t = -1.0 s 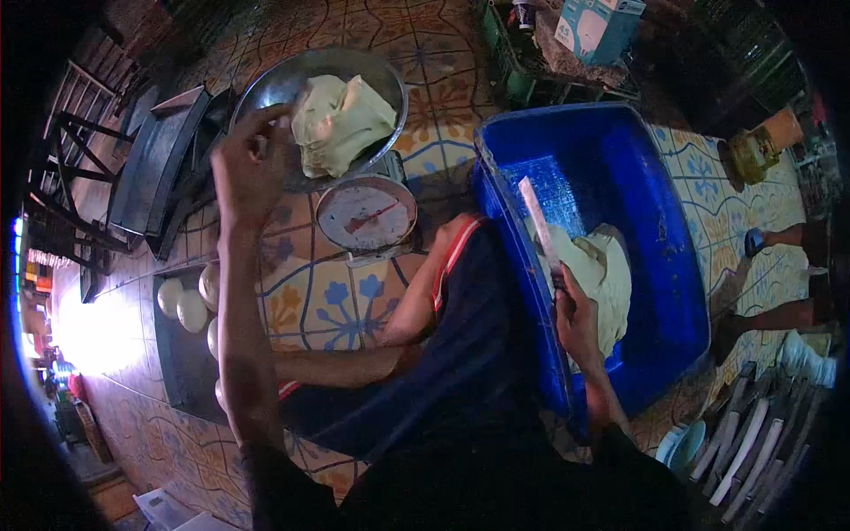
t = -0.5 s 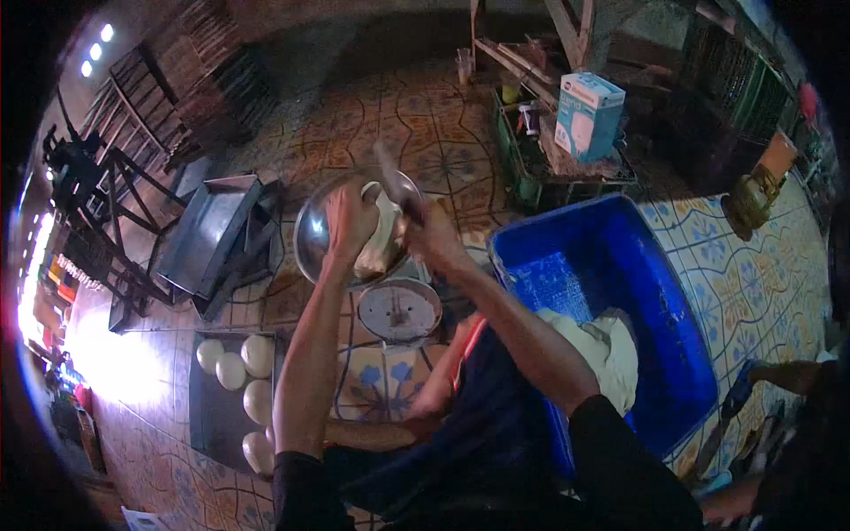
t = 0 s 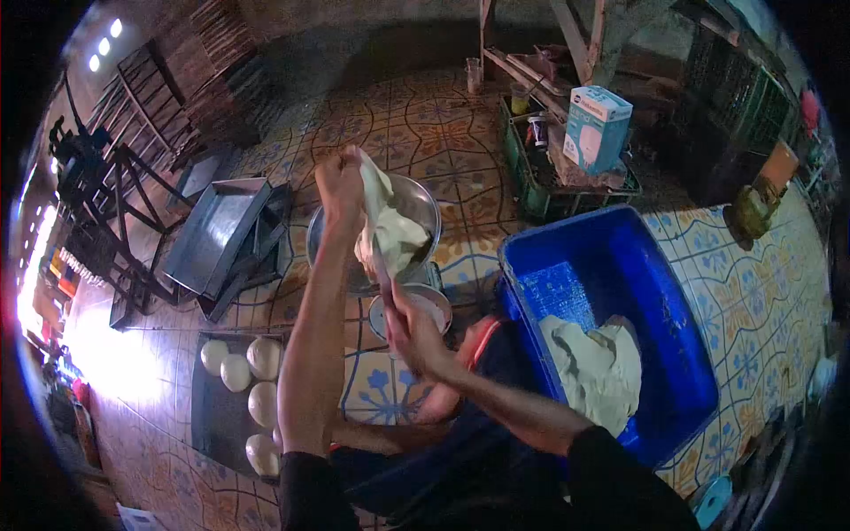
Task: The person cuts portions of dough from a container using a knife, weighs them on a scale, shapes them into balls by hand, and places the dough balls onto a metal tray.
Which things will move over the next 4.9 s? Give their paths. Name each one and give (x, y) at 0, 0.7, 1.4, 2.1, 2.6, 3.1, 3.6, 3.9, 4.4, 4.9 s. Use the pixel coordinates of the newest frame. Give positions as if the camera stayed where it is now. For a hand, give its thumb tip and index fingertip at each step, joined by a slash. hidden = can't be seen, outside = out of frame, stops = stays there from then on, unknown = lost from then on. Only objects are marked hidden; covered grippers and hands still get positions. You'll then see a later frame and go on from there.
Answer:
long kitchen knife: (382, 272) (669, 329) (648, 317) (461, 204) (531, 241) (587, 274) (668, 307) (652, 304) (406, 180) (373, 261)
large portion of pale dough: (392, 236) (388, 247) (388, 247) (394, 253) (405, 247) (391, 243) (391, 243) (391, 243) (388, 243) (392, 237)
small piece of dough: (368, 173) (596, 366) hidden hidden hidden hidden hidden hidden hidden hidden
small piece of dough: hidden hidden hidden hidden (399, 212) (387, 291) (592, 344) hidden hidden hidden
left hand: (356, 142)/(362, 160) (605, 390)/(607, 369) (370, 332)/(375, 330) (409, 223)/(399, 211) (398, 187)/(394, 188) (388, 316)/(354, 261) (605, 366)/(604, 345) (436, 279)/(430, 265) (373, 204)/(367, 196) (359, 170)/(361, 176)
right hand: (386, 307)/(379, 299) (657, 357)/(668, 340) (642, 356)/(649, 334) (477, 251)/(474, 230) (385, 280)/(384, 249) (597, 329)/(600, 300) (660, 344)/(668, 326) (642, 345)/(652, 326) (423, 222)/(416, 198) (362, 263)/(363, 262)

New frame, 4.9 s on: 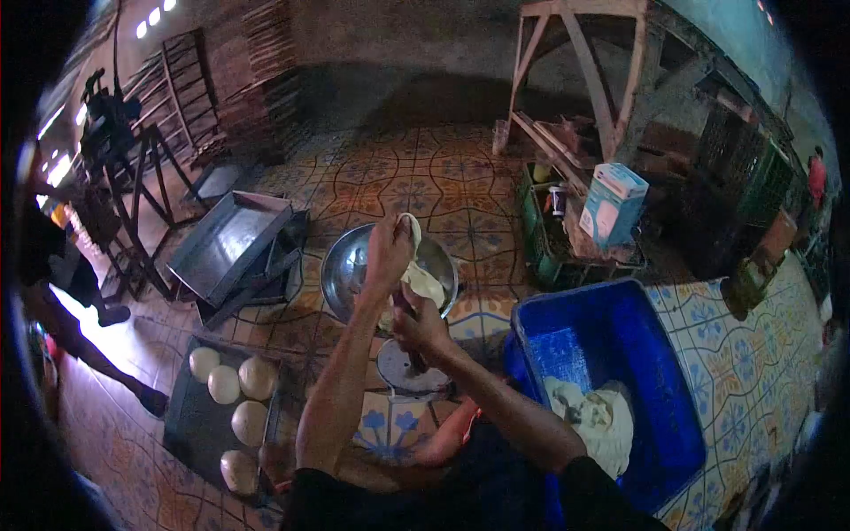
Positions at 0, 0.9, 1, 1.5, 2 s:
long kitchen knife: (402, 303) (666, 377) (661, 371) (637, 368) (408, 249)
large portion of pale dough: (420, 284) (404, 293) stops
small piece of dough: (410, 231) (590, 432) (583, 426) hidden hidden
left hand: (404, 214)/(403, 220) (598, 464)/(600, 435) (594, 452)/(593, 428) (554, 405)/(559, 390) (380, 281)/(380, 269)
right hand: (392, 303)/(392, 302) (651, 408)/(661, 393) (649, 405)/(659, 389) (631, 404)/(640, 385) (428, 299)/(427, 276)

